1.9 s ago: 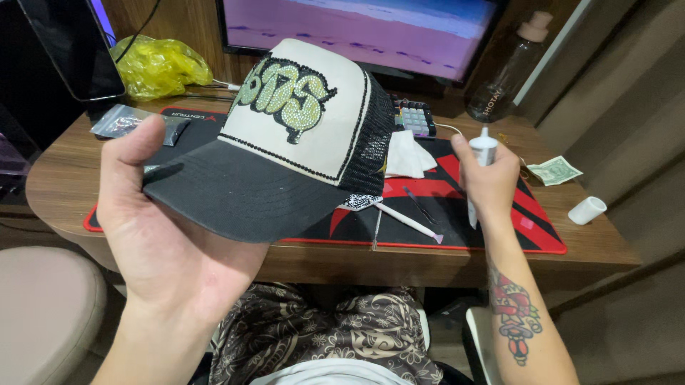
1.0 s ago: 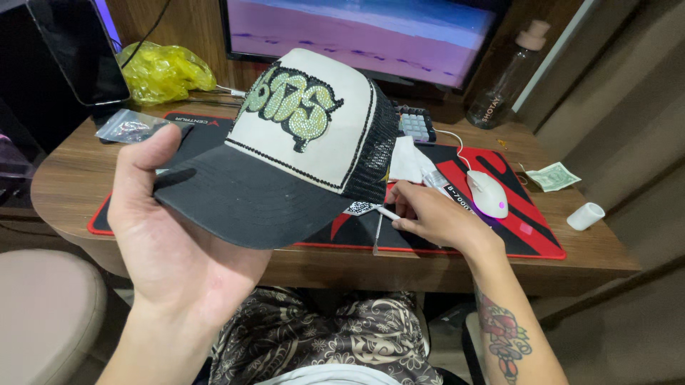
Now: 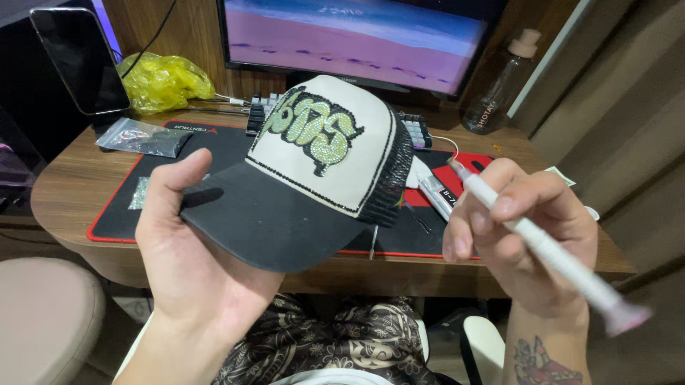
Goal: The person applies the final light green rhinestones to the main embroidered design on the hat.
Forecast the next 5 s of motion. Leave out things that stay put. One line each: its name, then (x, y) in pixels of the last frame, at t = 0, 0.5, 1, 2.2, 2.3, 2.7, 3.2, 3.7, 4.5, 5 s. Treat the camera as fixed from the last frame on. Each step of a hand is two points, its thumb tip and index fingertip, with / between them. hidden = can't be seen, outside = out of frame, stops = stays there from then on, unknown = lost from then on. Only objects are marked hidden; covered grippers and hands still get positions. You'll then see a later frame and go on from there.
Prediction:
black and white rhinestone trucker cap: (305, 176) (322, 191) (345, 211) stops
white rhinestone picker pen: (535, 240) (535, 207) (555, 256) (561, 254) (561, 254) (561, 253) stops
left hand: (201, 152)/(252, 152) (217, 168)/(285, 158) (253, 211)/(312, 173) (275, 245)/(319, 188) (274, 247)/(319, 187) (273, 245)/(313, 186) (276, 245)/(318, 200) (276, 245)/(313, 199) (275, 243)/(313, 187) (275, 242)/(311, 187)
right hand: (506, 249)/(497, 218) (511, 221)/(478, 199) (481, 234)/(484, 225) (486, 219)/(495, 218) (486, 220)/(493, 217) stops

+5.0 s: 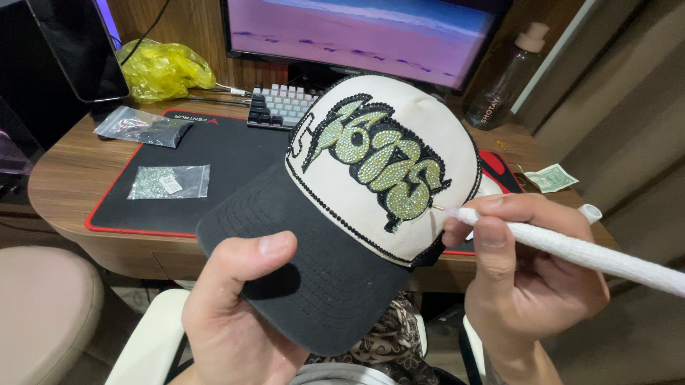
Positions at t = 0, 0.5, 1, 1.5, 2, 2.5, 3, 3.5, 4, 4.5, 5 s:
black and white rhinestone trucker cap: (348, 211) (348, 211) (347, 211) (347, 211) (346, 211) (346, 212) (347, 214) (354, 216) (325, 205) stops
white rhinestone picker pen: (569, 249) (568, 250) (566, 250) (565, 250) (563, 251) (548, 300) (490, 311) (562, 291) (491, 307) (468, 316) (465, 318)
left hand: (276, 238)/(313, 182) (276, 238)/(317, 184) (276, 240)/(314, 182) (277, 238)/(316, 185) (275, 239)/(312, 182) (274, 235)/(307, 175) (274, 235)/(308, 180) (246, 205)/(315, 174) (346, 260)/(345, 183) (352, 277)/(368, 205) (350, 275)/(370, 229)
right hand: (490, 216)/(496, 213) (487, 214)/(496, 211) (488, 214)/(492, 211) (485, 215)/(491, 212) (484, 216)/(491, 213) (462, 235)/(474, 223) (444, 249)/(448, 231) (485, 239)/(497, 222) (491, 311)/(457, 281) (460, 328)/(433, 282) (443, 328)/(428, 291)

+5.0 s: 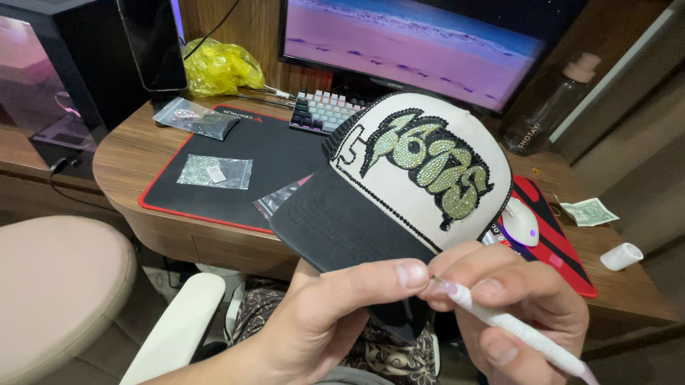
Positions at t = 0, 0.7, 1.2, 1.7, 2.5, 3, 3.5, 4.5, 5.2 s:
white rhinestone picker pen: (519, 329) (514, 333) (513, 337) (513, 339) (510, 340) (512, 338) (519, 334) (520, 307) (525, 292)
left hand: (413, 272)/(430, 233) (411, 272)/(428, 224) (409, 272)/(420, 206) (410, 273)/(416, 245) (410, 272)/(414, 241) (416, 274)/(422, 294) (415, 271)/(416, 273) (416, 263)/(414, 299) (410, 259)/(411, 231)
right hand: (494, 337)/(482, 299) (482, 336)/(481, 307) (469, 329)/(478, 330) (477, 339)/(483, 349) (471, 338)/(472, 340) (477, 330)/(479, 322) (482, 324)/(485, 311) (481, 313)/(474, 272) (497, 306)/(485, 265)

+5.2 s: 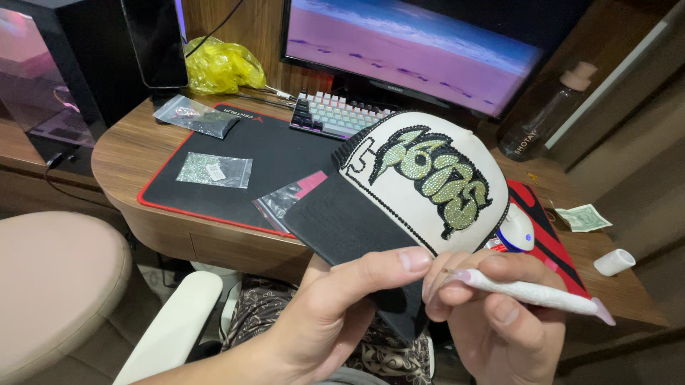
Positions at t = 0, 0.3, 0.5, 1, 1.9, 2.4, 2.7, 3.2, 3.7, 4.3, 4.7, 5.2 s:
black and white rhinestone trucker cap: (397, 219) (398, 216) (398, 216) (397, 216) (419, 239) (421, 237) (419, 235) (339, 156) (342, 160) (346, 166) (346, 167) (350, 171)
white rhinestone picker pen: (527, 293) (563, 326) (581, 332) (584, 326) (684, 287) (651, 295) (643, 292) (474, 172) (433, 184) (428, 178) (429, 178) (523, 163)
left hand: (415, 259)/(415, 232) (427, 270)/(435, 214) (429, 275)/(438, 218) (425, 268)/(431, 196) (348, 237)/(394, 216) (346, 229)/(401, 200) (343, 228)/(393, 208) (274, 134)/(312, 121) (275, 133)/(317, 121) (282, 139)/(331, 122) (282, 140)/(326, 127) (294, 147)/(334, 131)
right hand: (499, 306)/(488, 266) (527, 319)/(523, 295) (550, 334)/(556, 303) (557, 330)/(551, 300) (641, 270)/(639, 245) (578, 268)/(572, 253) (564, 266)/(559, 251) (439, 182)/(440, 177) (410, 192)/(406, 197) (403, 196)/(401, 202) (402, 197)/(400, 203) (481, 161)/(478, 165)

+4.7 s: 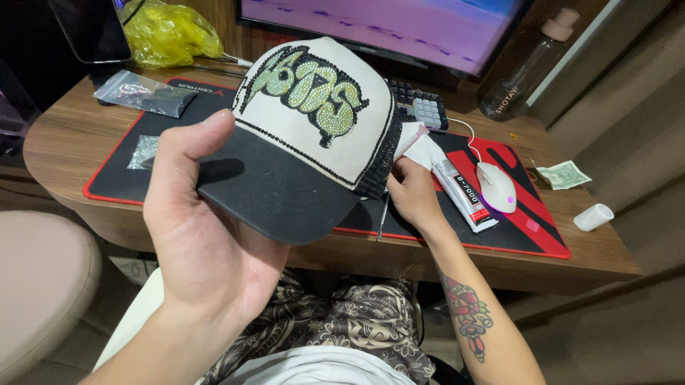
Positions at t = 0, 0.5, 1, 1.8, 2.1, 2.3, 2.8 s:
black and white rhinestone trucker cap: (302, 143) (307, 147) (339, 188) stops
white rhinestone picker pen: (408, 145) (504, 123) (574, 229) (564, 253) stops
left hand: (216, 116)/(273, 97) (231, 124)/(285, 101) (282, 181)/(327, 160) (282, 197)/(309, 142) (284, 198)/(313, 141) (285, 199)/(315, 146) (286, 199)/(310, 139)
right hand: (380, 168)/(379, 174) (460, 124)/(457, 128) (495, 202)/(487, 190) (476, 213)/(472, 199) (475, 211)/(471, 197) stops

